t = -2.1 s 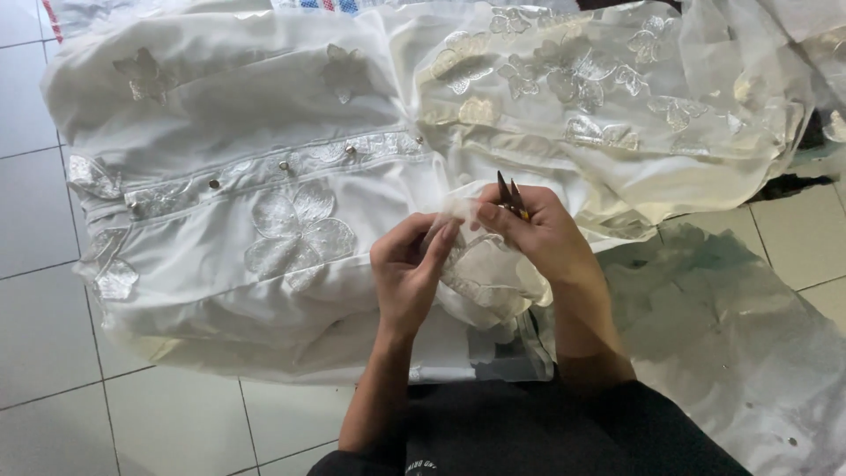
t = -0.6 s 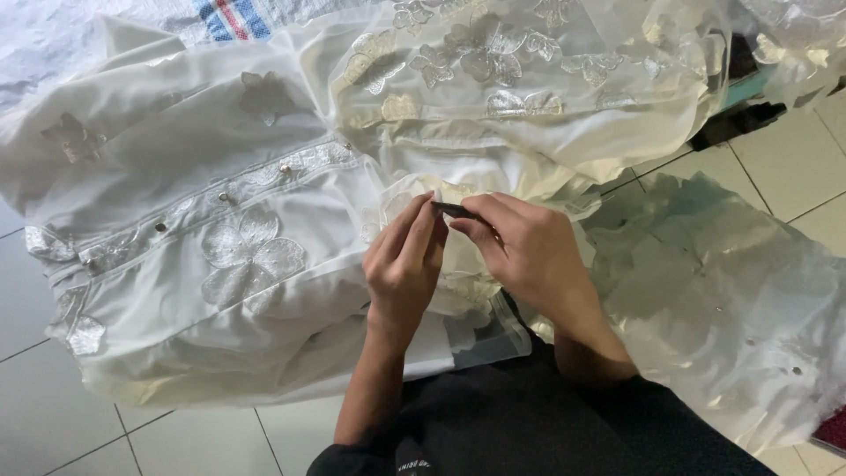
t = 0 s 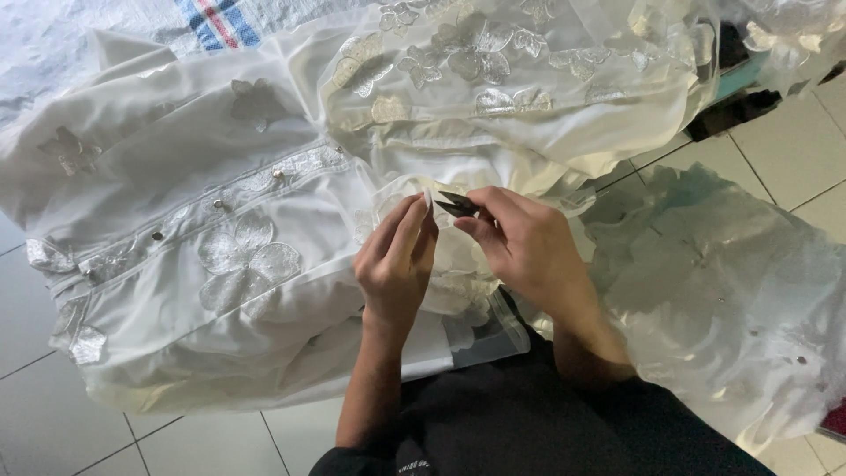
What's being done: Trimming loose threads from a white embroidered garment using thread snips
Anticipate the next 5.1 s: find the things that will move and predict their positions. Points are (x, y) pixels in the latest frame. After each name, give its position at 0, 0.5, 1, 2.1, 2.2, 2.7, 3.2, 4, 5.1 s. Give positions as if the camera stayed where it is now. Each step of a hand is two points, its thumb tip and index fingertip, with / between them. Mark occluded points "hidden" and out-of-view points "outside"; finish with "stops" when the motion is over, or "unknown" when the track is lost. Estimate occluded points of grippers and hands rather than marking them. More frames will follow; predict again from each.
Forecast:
white embroidered garment: (341, 198) (378, 201) (367, 200) (377, 193) (376, 194) (382, 195) (387, 195) (387, 200) (413, 169)
thread snips: (464, 206) (557, 240) (586, 229) (523, 190) (526, 198) (523, 214) (527, 210) (496, 201) hidden
left hand: (424, 208)/(429, 200) (255, 226)/(239, 213) (80, 163)/(98, 170) (475, 185)/(472, 153) (473, 194)/(472, 167) (500, 195)/(497, 186) (469, 183)/(476, 192) (453, 203)/(471, 190) (481, 196)/(481, 192)
right hand: (456, 215)/(460, 212) (531, 231)/(554, 207) (558, 224)/(582, 200) (498, 168)/(501, 177) (499, 170)/(502, 186) (496, 182)/(502, 202) (497, 198)/(510, 191) (492, 215)/(498, 208) (506, 207)/(495, 181)

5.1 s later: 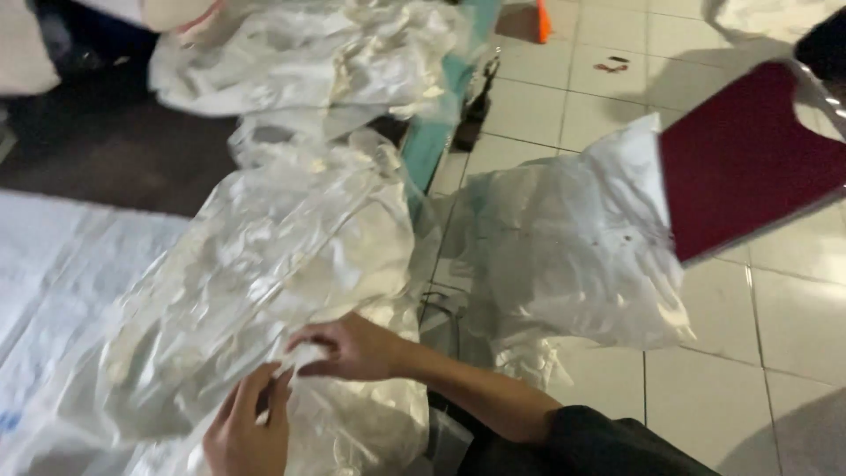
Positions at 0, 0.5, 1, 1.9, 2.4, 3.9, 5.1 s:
white embroidered garment: (198, 416) (262, 304) (245, 334) (187, 449) (195, 450) (163, 473) (194, 459)
thread snips: hidden hidden hidden (336, 425) (346, 439) (360, 351) (366, 233)
right hand: (298, 372)/(286, 353) (300, 375)/(285, 362) (300, 379)/(308, 380) (301, 392)/(314, 399) (311, 403)/(327, 411) (343, 353)/(338, 340) (346, 251)/(349, 210)

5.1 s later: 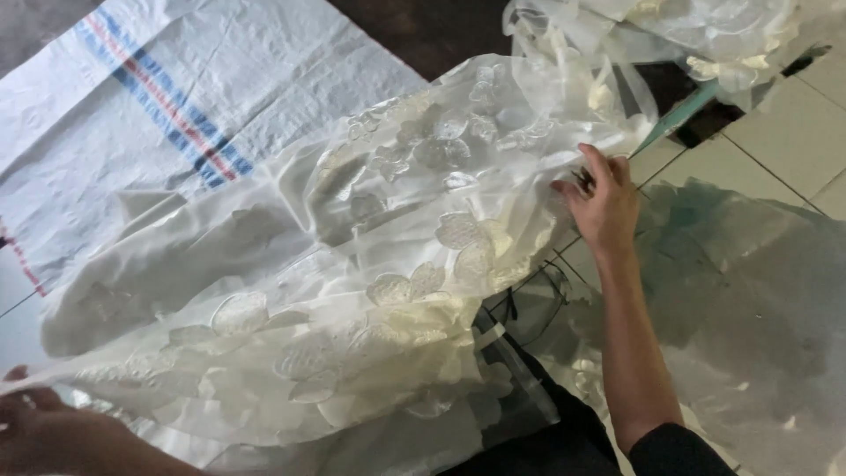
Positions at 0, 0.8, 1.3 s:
white embroidered garment: (357, 284) (341, 289) (324, 284)
thread snips: (584, 181) (558, 154) (561, 145)
left hand: (5, 395)/(33, 380) (133, 364)/(109, 362) (443, 191)/(438, 168)
right hand: (551, 187)/(584, 149) (544, 124)/(550, 134) (543, 118)/(549, 127)

